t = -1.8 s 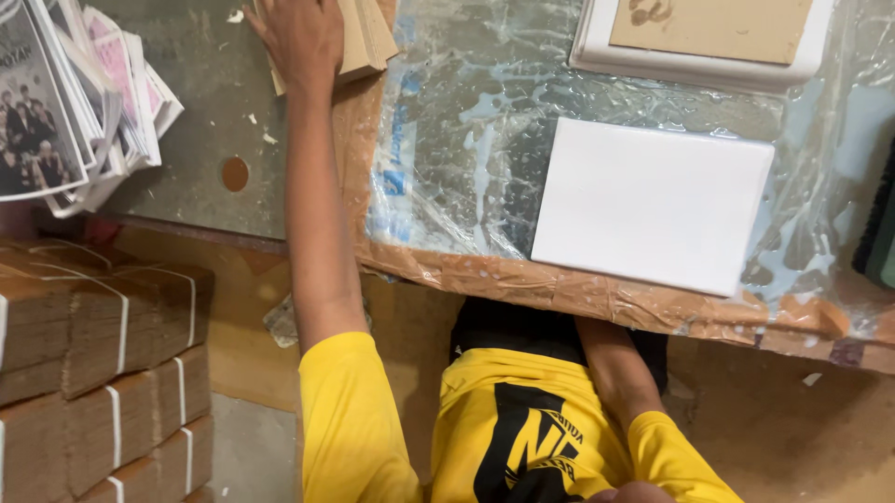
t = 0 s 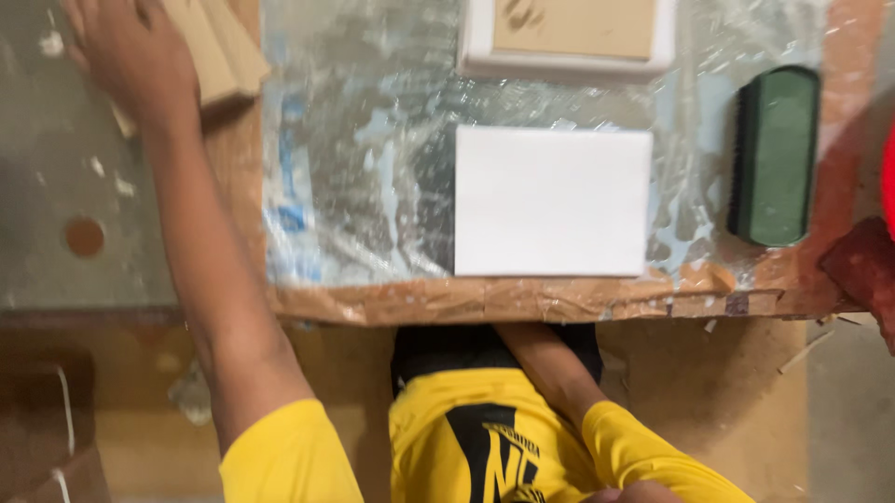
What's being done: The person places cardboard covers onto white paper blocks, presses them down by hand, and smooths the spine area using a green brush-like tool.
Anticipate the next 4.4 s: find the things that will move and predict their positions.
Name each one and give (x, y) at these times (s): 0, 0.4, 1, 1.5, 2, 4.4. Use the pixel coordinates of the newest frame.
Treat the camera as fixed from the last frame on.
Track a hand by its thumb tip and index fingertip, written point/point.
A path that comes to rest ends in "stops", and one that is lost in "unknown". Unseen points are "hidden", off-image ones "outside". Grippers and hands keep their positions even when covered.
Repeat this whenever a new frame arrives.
stained brown cardboard sheet: (171, 49) (171, 49) (171, 49) (171, 49) (171, 49) outside

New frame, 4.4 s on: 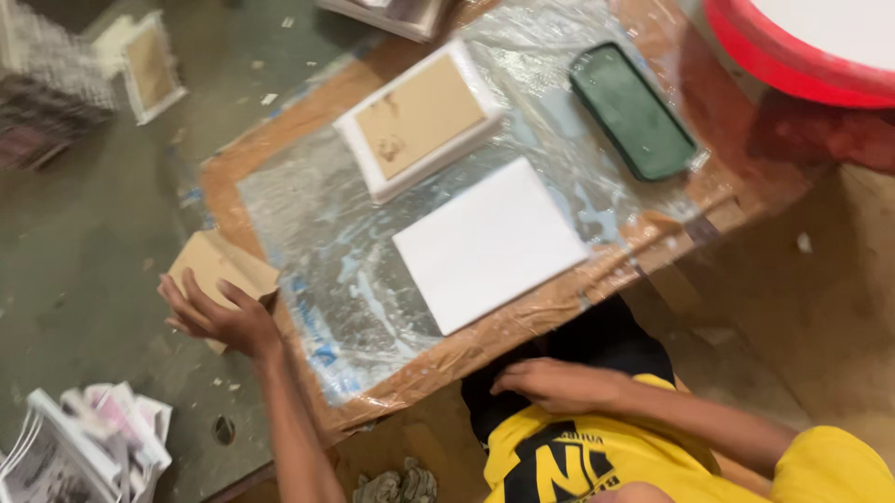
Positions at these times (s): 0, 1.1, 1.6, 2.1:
stained brown cardboard sheet: (217, 282) (256, 218) stops
green brush: (633, 112) (633, 112) (637, 185) (622, 142)
left hand: (227, 287)/(195, 272) (448, 350)/(410, 283) (448, 351)/(413, 281) (449, 357)/(411, 288)
right hand: (530, 400)/(495, 394) (571, 154)/(626, 106) (590, 238)/(646, 209) (608, 164)/(648, 133)

